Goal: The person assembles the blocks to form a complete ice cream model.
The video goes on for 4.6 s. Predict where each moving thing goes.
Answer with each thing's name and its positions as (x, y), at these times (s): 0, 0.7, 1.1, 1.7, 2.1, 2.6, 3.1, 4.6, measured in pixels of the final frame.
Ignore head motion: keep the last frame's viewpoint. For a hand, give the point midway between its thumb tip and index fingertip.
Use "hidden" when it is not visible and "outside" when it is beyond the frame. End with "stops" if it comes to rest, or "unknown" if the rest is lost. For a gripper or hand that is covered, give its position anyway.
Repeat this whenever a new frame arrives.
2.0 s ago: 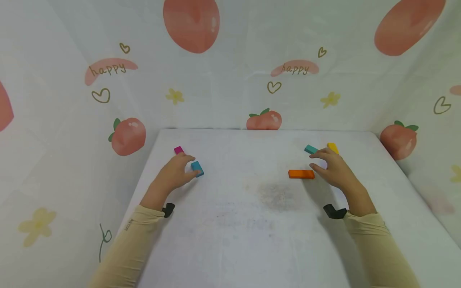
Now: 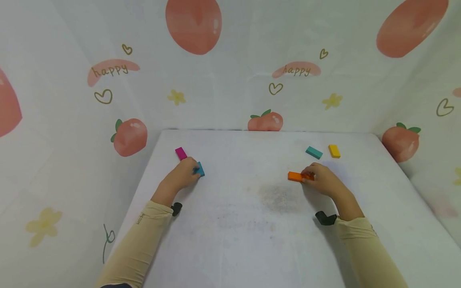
long orange block: (300, 177) (293, 180) (290, 182) (286, 185) (285, 187) (283, 189) (280, 191) (275, 198)
blue block: (200, 169) (205, 170) (208, 170) (214, 170) (217, 171) (221, 171) (223, 172) (226, 172)
left hand: (196, 171) (202, 172) (205, 172) (211, 173) (215, 174) (220, 176) stops
right hand: (301, 179) (294, 183) (293, 185) (287, 189) (286, 192) (283, 196) (280, 199) (243, 173)

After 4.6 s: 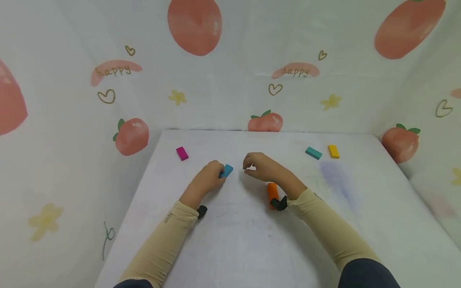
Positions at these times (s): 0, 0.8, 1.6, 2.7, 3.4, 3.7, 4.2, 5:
blue block: (226, 171) (226, 170) (242, 168) (269, 174) (273, 178) stops
left hand: (222, 177) (220, 175) (236, 170) (262, 176) (266, 182) stops
right hand: (243, 172) (226, 169) (244, 167) (271, 174) (275, 180) (275, 181) (276, 180) (317, 153)

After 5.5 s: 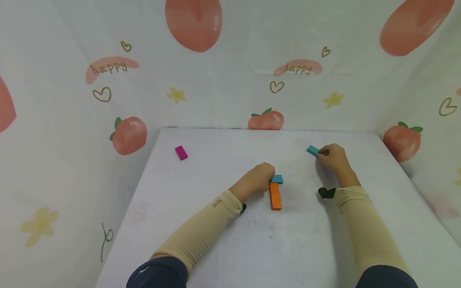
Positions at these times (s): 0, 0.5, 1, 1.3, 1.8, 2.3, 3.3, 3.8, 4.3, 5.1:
teal block: (314, 151) (314, 151) (312, 151) (307, 152) (298, 153) (290, 155) (278, 162) (275, 165) (275, 167) (274, 170)
left hand: (267, 184) (267, 184) (267, 183) (266, 183) (267, 183) (268, 183) (269, 182) (271, 173) stops
right hand: (319, 154) (320, 154) (316, 155) (312, 155) (302, 156) (295, 158) (283, 164) (279, 168) (279, 169) (278, 172)

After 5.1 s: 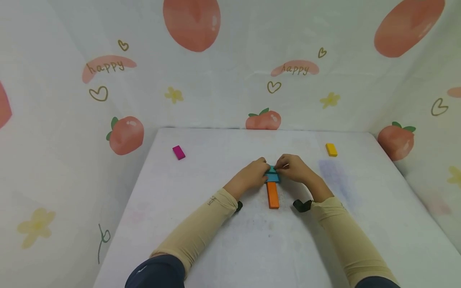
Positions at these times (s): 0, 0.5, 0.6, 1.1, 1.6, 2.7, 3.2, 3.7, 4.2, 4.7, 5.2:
yellow block: (331, 150) (331, 150) (331, 150) (331, 150) (331, 150) (331, 150) (331, 149) (330, 148) (329, 148) (326, 148) (315, 148)
right hand: (275, 171) (274, 172) (274, 172) (274, 172) (274, 172) (290, 158) (318, 151) (331, 151) (333, 153) (330, 154) (318, 152)

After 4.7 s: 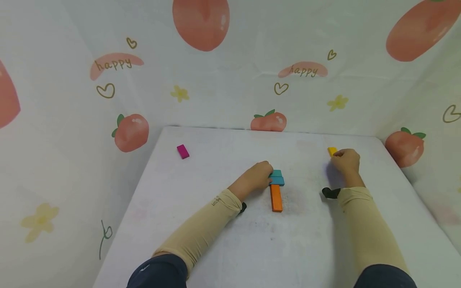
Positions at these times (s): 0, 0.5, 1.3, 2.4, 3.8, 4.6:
yellow block: (333, 152) (321, 151) (299, 150) (275, 155) (273, 164) (274, 166)
right hand: (336, 158) (324, 155) (303, 154) (279, 158) (275, 166) (276, 167)

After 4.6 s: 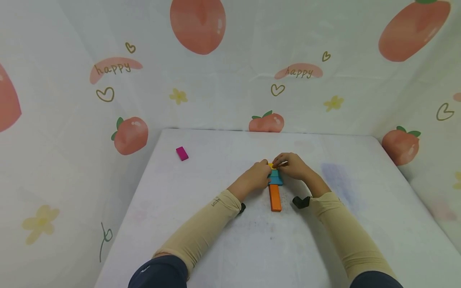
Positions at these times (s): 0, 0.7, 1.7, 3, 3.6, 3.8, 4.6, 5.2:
magenta block: (182, 154) (182, 154) (182, 154) (182, 154) hidden hidden (188, 149) (200, 150)
left hand: (269, 180) (269, 180) (268, 181) (204, 154) (184, 153) (182, 154) (183, 154) (195, 155)
right hand: (274, 167) (273, 173) (276, 177) stops

